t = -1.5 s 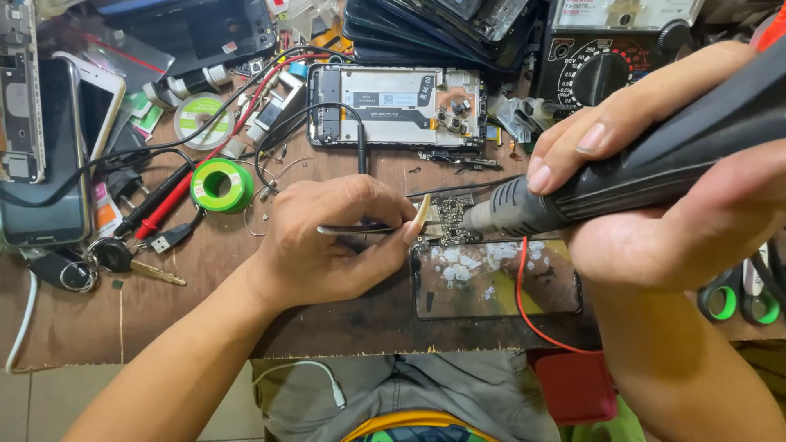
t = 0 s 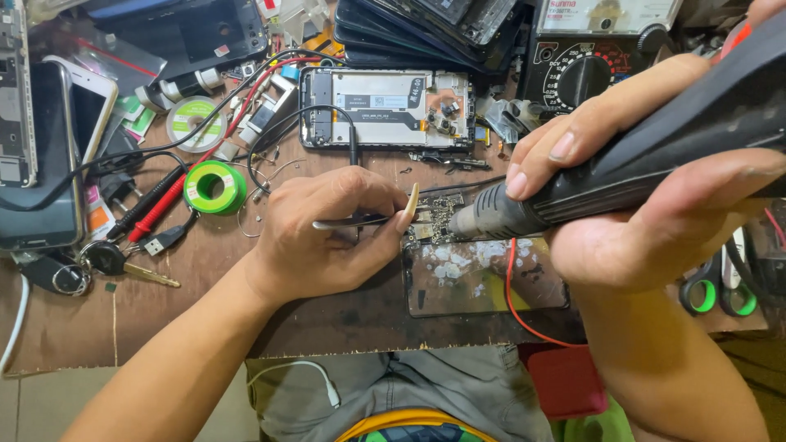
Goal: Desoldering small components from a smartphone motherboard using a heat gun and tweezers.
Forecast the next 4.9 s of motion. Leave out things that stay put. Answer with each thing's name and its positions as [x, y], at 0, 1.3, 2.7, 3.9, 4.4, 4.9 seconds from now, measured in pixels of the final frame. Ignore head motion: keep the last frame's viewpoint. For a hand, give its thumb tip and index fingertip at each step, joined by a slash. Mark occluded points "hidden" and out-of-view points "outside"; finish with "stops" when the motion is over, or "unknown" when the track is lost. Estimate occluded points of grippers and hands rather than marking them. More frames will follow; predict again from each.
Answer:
black heat gun: [645, 150] outside [687, 143] [703, 147] [727, 143] [674, 146]
right hand: [743, 155]/[631, 104] [775, 152]/[737, 14] [754, 161]/[741, 1] [771, 157]/[750, 0] [782, 175]/[743, 19] [770, 165]/outside

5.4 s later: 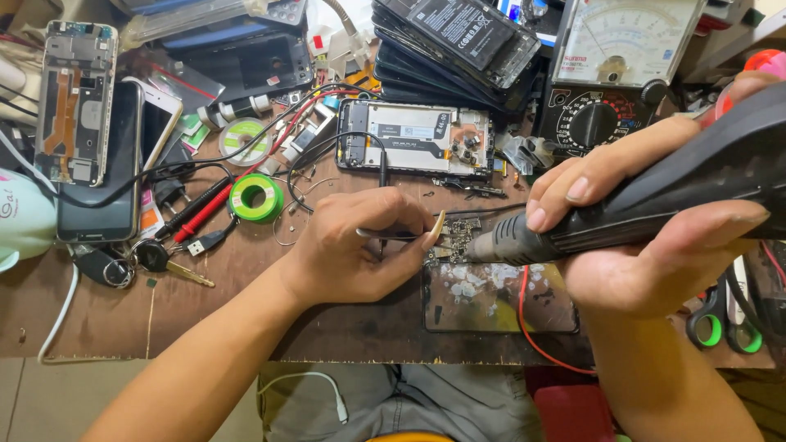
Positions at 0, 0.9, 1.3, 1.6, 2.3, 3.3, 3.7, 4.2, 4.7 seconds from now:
black heat gun: [645, 196] [681, 182] [723, 179] [735, 177] [732, 174] [728, 177] [722, 178] [682, 178] [691, 176]
metal tweezers: [397, 237] [398, 234] [393, 231] [395, 230] [397, 232] [369, 239] [374, 252] [388, 257] [386, 261]
left hand: [433, 235]/[427, 233] [437, 230]/[428, 228] [433, 226]/[417, 227] [434, 225]/[428, 218] [436, 228]/[429, 226] [409, 231]/[383, 224] [403, 241]/[384, 242] [426, 255]/[405, 251] [421, 257]/[400, 250]
right hand: [760, 195]/[756, 56] [751, 199]/[734, 80] [753, 198]/[730, 80] [745, 207]/[726, 83] [747, 195]/[711, 86] [760, 202]/[729, 80] [761, 202]/[752, 72] [741, 192]/[745, 75] [745, 186]/[748, 69]

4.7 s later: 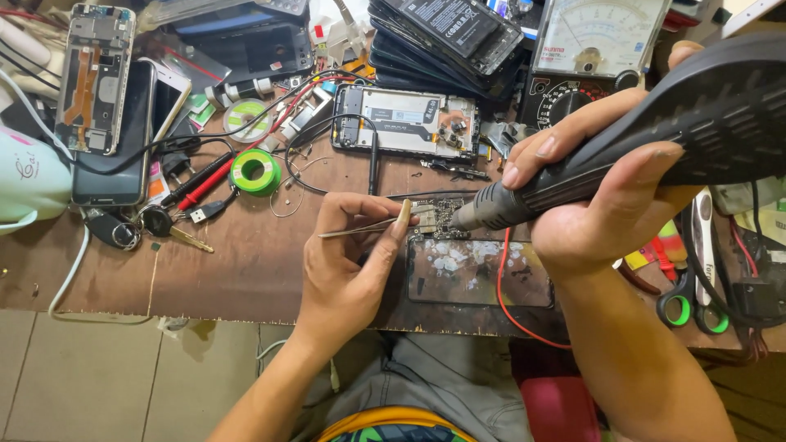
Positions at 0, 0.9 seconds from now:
left hand: [401, 225]/[381, 218] [403, 207]/[383, 210]

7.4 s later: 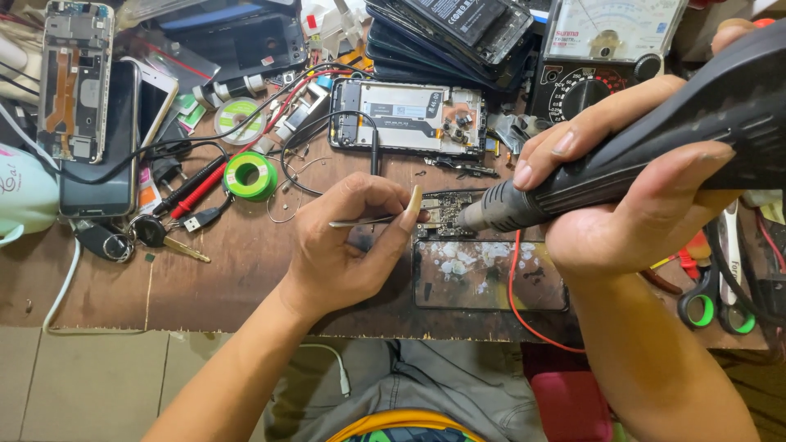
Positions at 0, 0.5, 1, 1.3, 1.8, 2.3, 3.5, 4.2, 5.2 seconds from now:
black heat gun: hidden hidden [640, 143] [639, 144] [640, 144] [641, 144] [639, 145] [687, 134] [675, 132]

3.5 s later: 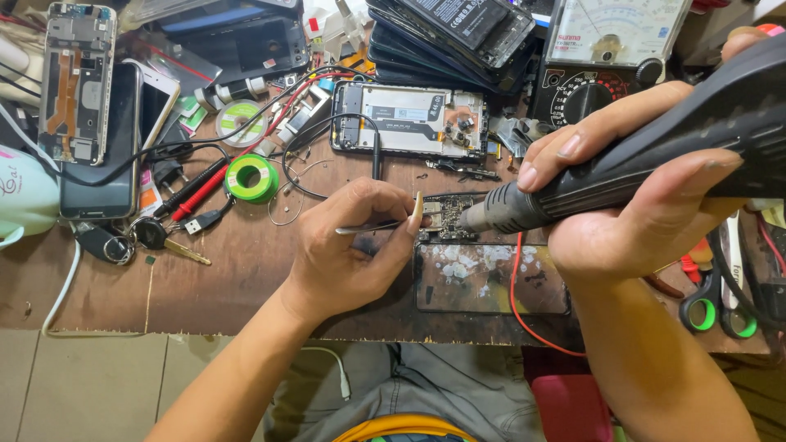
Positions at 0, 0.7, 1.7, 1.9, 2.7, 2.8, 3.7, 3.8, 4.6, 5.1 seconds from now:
black heat gun: [641, 150] [688, 139] [677, 138] [676, 138] [674, 138] [674, 137] [666, 141] stops
right hand: [722, 151]/[729, 36] [717, 153]/[726, 35] [721, 155]/[734, 38] [716, 156]/[733, 42] [716, 156]/[745, 38] [715, 157]/[743, 37] [708, 159]/[732, 42] [708, 159]/[732, 42] [719, 166]/[716, 45] [719, 159]/[722, 42]

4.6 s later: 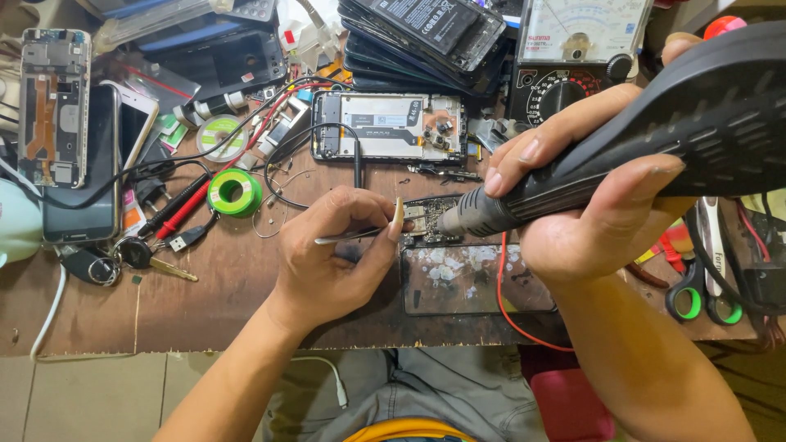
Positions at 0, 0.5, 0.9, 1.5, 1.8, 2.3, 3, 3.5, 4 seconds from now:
right hand: [670, 161]/[671, 41] [671, 154]/[676, 38] [667, 150]/[683, 38] [673, 154]/[677, 38] [665, 160]/[663, 44] [667, 149]/[670, 39] [660, 143]/[679, 31] [665, 146]/[677, 33] [674, 148]/[679, 38]

